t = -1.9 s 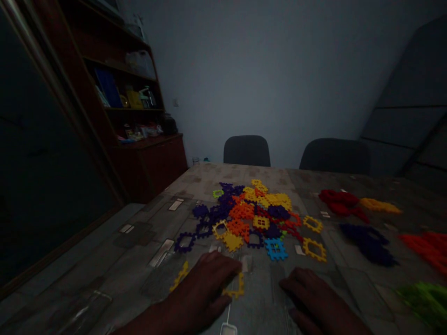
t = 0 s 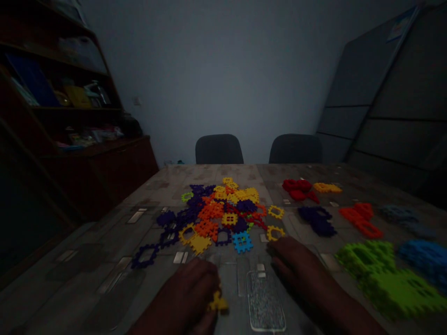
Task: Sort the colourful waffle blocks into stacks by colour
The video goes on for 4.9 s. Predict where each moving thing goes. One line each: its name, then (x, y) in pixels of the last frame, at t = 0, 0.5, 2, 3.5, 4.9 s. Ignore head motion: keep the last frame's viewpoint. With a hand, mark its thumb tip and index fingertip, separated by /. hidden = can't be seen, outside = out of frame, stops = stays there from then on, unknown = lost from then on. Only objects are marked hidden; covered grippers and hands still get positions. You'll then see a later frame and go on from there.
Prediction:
yellow triangular waffle blocks: (218, 302) (246, 306) stops
yellow square frame block: (276, 234) (276, 243) (216, 281) (212, 281) hidden
yellow square block with arched opening: (275, 212) (275, 212) (275, 212) (274, 254) (210, 280)
left hand: (208, 314)/(219, 301) (182, 327)/(218, 274) (180, 262)/(192, 244) (201, 303)/(208, 264) (204, 296)/(207, 258)
right hand: (278, 261)/(267, 255) (286, 253)/(274, 241) (224, 306)/(208, 248) (285, 259)/(268, 239) (254, 292)/(232, 255)

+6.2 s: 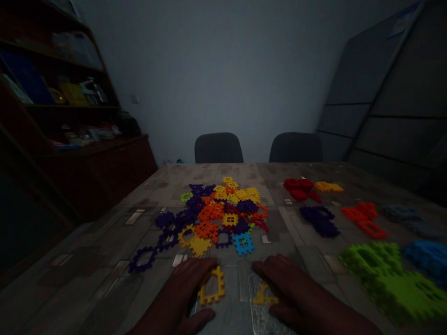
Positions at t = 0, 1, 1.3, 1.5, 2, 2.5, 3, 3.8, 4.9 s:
yellow triangular waffle blocks: (264, 296) (268, 290) (267, 291) (268, 292) (269, 290) (270, 290) (272, 287) stops
yellow square block with arched opening: (212, 285) (221, 281) stops
solid yellow square block: (200, 246) (200, 246) (200, 246) (200, 246) (200, 246) (200, 246) (201, 250) (201, 252) (185, 280)
left hand: (207, 308)/(210, 264) (219, 297)/(220, 261) (201, 272)/(208, 256) (188, 249)/(193, 240) (178, 241)/(186, 231) (190, 257)/(200, 242) (195, 260)/(195, 261) (190, 260)/(200, 239) (180, 242)/(186, 232)
right hand: (280, 314)/(254, 268) (283, 306)/(257, 271) (285, 305)/(258, 273) (285, 306)/(257, 271) (284, 299)/(262, 266) (284, 295)/(263, 265) (289, 282)/(269, 253) (287, 276)/(271, 257) (285, 282)/(269, 259)

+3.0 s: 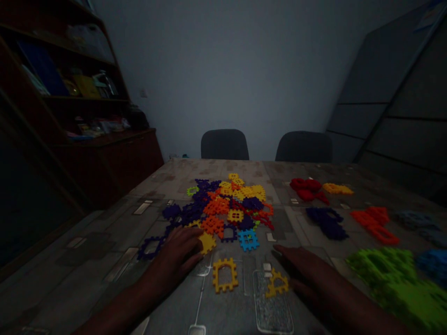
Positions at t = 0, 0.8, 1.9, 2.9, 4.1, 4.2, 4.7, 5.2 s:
solid yellow square block: (207, 243) (206, 246) (191, 271) (191, 271) (191, 271) (191, 271) hidden hidden
yellow square block with arched opening: (195, 225) (195, 225) (195, 231) (189, 229) (195, 233) (196, 230) (223, 268) (226, 275)
left hand: (201, 252)/(200, 253) (195, 252)/(206, 233) (186, 234)/(192, 225) (183, 228)/(188, 218) (190, 234)/(204, 228) (187, 239)/(203, 226) (221, 283)/(228, 260) (226, 292)/(231, 250)

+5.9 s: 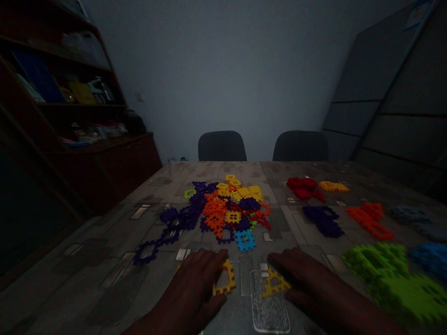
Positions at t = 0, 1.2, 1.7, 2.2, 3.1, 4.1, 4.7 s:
yellow triangular waffle blocks: (275, 283) (280, 288) hidden hidden (349, 197) (335, 197) (336, 199)
yellow square block with arched opening: (223, 277) (233, 259) (253, 246) (278, 224) (300, 196) stops
left hand: (216, 292)/(229, 254) (230, 273)/(235, 233) (246, 255)/(254, 221) (272, 230)/(278, 204) (297, 202)/(300, 182) stops

